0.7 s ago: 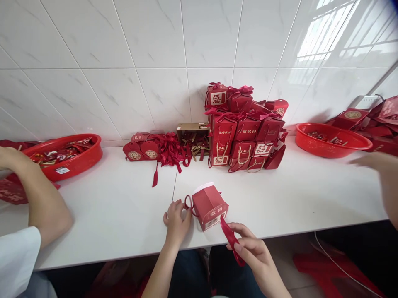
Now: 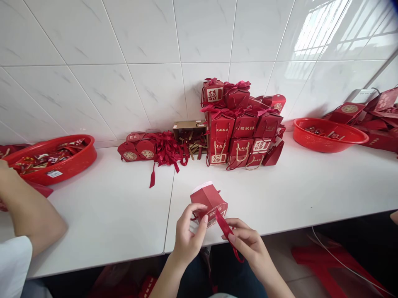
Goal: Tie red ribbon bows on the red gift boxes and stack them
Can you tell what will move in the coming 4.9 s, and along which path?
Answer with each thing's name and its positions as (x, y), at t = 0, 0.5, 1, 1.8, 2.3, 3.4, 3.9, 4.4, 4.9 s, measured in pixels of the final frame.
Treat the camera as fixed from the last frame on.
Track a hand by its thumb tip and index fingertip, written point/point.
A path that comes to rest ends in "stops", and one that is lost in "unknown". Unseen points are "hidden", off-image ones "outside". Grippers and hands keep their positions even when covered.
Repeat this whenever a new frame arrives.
small red gift box with cord handles: (209, 204) (209, 203) (208, 206) (209, 206) (208, 210) (213, 219) (216, 220) stops
red satin ribbon: (228, 232) (230, 230) (228, 228) (230, 228) (232, 211) (228, 226) (223, 214) stops
left hand: (204, 217)/(204, 209) (206, 217)/(207, 211) (210, 222)/(214, 215) (215, 221)/(221, 205) (199, 208)/(190, 187) (193, 211)/(189, 202) (196, 217)/(192, 206) (196, 204)/(198, 207) (199, 202)/(201, 208)
right hand: (230, 233)/(221, 241) (230, 225)/(221, 233) (225, 222)/(216, 228) (228, 216)/(225, 210) (258, 206)/(248, 206) (214, 199)/(218, 209) (215, 199)/(220, 209) (211, 199)/(216, 209) unknown

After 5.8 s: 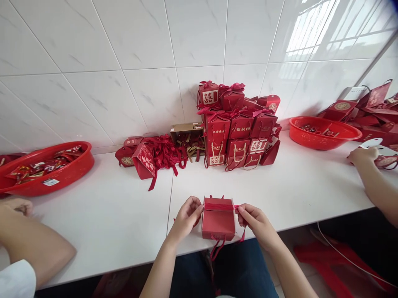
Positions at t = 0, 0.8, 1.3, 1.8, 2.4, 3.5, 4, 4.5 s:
small red gift box with cord handles: (218, 219) (220, 220) (220, 219) (217, 218) (218, 219) (208, 218) stops
red satin ribbon: (224, 208) (223, 209) (222, 206) (216, 213) (218, 214) (212, 208) (207, 207) (208, 212)
left hand: (204, 204)/(201, 210) (205, 209)/(190, 218) (206, 209)/(193, 221) (211, 215)/(203, 224) (198, 212)/(186, 226) (190, 229)/(188, 223) (178, 209)/(177, 202) (173, 207)/(176, 216)
right hand: (239, 207)/(237, 217) (234, 205)/(243, 218) (230, 202)/(238, 218) (223, 211)/(232, 222) (235, 207)/(242, 220) (227, 221)/(221, 223) (237, 210)/(236, 198) (254, 205)/(256, 209)

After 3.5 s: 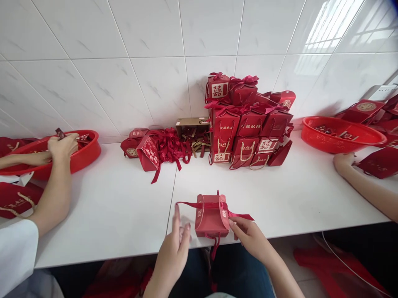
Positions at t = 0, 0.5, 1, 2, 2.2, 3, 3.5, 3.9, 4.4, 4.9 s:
small red gift box with cord handles: (211, 216) (211, 216) (209, 218) (208, 229) (209, 235) (207, 241) (206, 243) (204, 243) (204, 240) (204, 231)
red satin ribbon: (215, 207) (209, 205) (211, 211) (216, 214) (212, 215) (211, 220) (210, 222) (208, 223) (215, 194) (202, 200)
left hand: (191, 226)/(189, 219) (179, 205)/(179, 198) (175, 203)/(177, 212) (175, 178)/(180, 177) (182, 171)/(190, 170) (185, 183)/(195, 185) (187, 173)/(199, 175) (189, 174)/(203, 185) (216, 193)/(215, 210) (203, 186)/(202, 212)
right hand: (230, 222)/(223, 222) (241, 211)/(241, 198) (260, 208)/(262, 212) (269, 177)/(267, 180) (253, 163)/(251, 174) (243, 168)/(244, 183) (238, 171)/(233, 178) (235, 171)/(230, 178) (217, 195)/(209, 196) (224, 201)/(208, 200)

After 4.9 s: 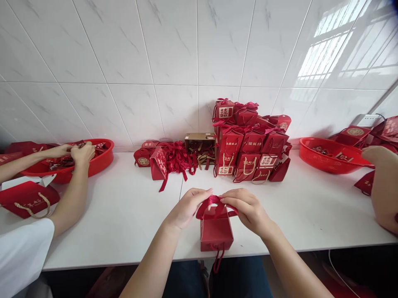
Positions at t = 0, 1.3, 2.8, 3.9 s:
red satin ribbon: (215, 201) (217, 220) (218, 223) (221, 220)
left hand: (215, 190)/(214, 212) (193, 220)/(190, 214) (198, 229)/(200, 238) (213, 224)/(226, 225)
right hand: (232, 204)/(220, 202) (250, 218)/(243, 208) (240, 217)/(251, 232) (225, 229)/(227, 229)

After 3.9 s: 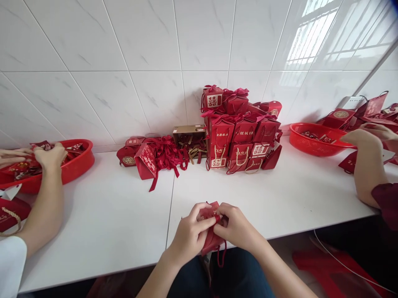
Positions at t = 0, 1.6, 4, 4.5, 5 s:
small red gift box with cord handles: (211, 227) (210, 223) (218, 104) stops
red satin ribbon: (215, 217) (208, 216) (221, 91) stops
left hand: (206, 221)/(220, 221) (191, 210)/(189, 216) unknown
right hand: (219, 225)/(221, 226) (231, 222)/(233, 225) (215, 95)/(220, 69) (255, 200)/(261, 192) (252, 207)/(252, 204)

